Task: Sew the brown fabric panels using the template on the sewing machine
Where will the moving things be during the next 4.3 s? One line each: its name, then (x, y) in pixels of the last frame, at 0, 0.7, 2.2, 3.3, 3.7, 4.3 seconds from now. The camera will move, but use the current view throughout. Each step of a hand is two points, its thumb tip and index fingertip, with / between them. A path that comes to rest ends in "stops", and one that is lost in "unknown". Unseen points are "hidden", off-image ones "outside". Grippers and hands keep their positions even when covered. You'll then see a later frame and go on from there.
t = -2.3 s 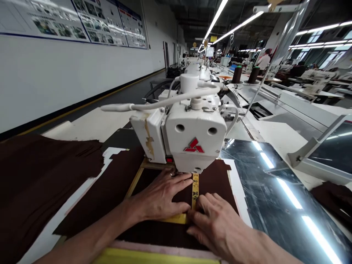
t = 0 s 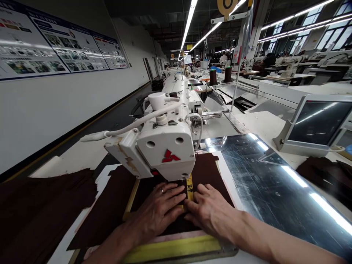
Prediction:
brown fabric panel with label: (151, 202) (156, 190) (167, 189) (248, 153) outside outside
yellow sewing template frame: (159, 194) (161, 184) (205, 150) stops
left hand: (181, 209)/(187, 197) (177, 196)/(184, 186) unknown
right hand: (187, 216)/(190, 208) (191, 198)/(188, 193) (225, 197)/(222, 193) (259, 182)/(258, 176) outside (255, 252)/(246, 234)

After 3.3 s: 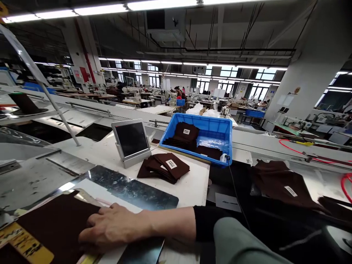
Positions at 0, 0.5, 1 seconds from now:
right hand: (77, 256)/(86, 241) outside outside

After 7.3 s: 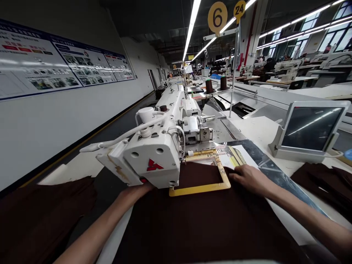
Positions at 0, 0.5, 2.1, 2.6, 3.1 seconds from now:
plain brown fabric panel: (201, 216) (191, 181) (202, 189) (194, 187) (194, 187)
left hand: (161, 176)/(160, 174) (154, 182)/(154, 179) (174, 251)/(173, 214) (170, 246)/(168, 212) (169, 236)/(168, 209)
right hand: (232, 174)/(237, 180) (232, 169)/(231, 170) unknown

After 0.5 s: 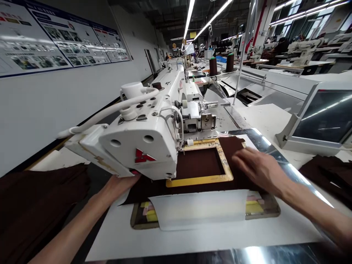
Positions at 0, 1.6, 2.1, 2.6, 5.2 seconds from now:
plain brown fabric panel: (190, 170) (201, 180) (192, 178) stops
left hand: (148, 171)/(149, 167) (170, 242)/(169, 204) (165, 238)/(163, 201) (164, 225)/(164, 198) (160, 222)/(163, 205)

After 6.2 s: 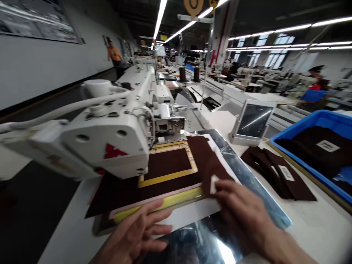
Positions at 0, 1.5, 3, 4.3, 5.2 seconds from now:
small brown pocket piece with label: (219, 187) (187, 172) (176, 165) (170, 167) (170, 163)
left hand: (140, 213)/(157, 203) (127, 199)/(134, 188) (132, 203)/(140, 192) (143, 197)/(150, 190) (141, 197)/(145, 194)
right hand: (223, 206)/(216, 198) (178, 158)/(180, 163) (169, 154)/(166, 156) (161, 157)/(163, 157) (156, 176)/(156, 171)

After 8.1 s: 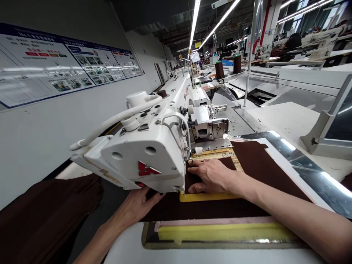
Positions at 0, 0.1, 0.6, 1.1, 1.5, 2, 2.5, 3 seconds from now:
plain brown fabric panel: (220, 187) (220, 187) (219, 186) (218, 185) (218, 183) (217, 182) (218, 190) (219, 201)
small brown pocket piece with label: (209, 175) (209, 175) (208, 175) (208, 174) (207, 173) (208, 173) (209, 179) (211, 192)
left hand: (160, 193)/(160, 189) (160, 194)/(161, 188) (153, 190)/(150, 196) (148, 185)/(148, 187) (147, 184)/(146, 186) (145, 185)/(144, 188) (143, 187)/(143, 181) (142, 193)/(144, 185)
right hand: (190, 192)/(188, 173) (190, 191)/(188, 173) (189, 190)/(189, 175) (188, 188)/(191, 175) (190, 186)/(191, 172) (188, 188)/(189, 172) (188, 198)/(189, 180) (188, 212)/(189, 190)

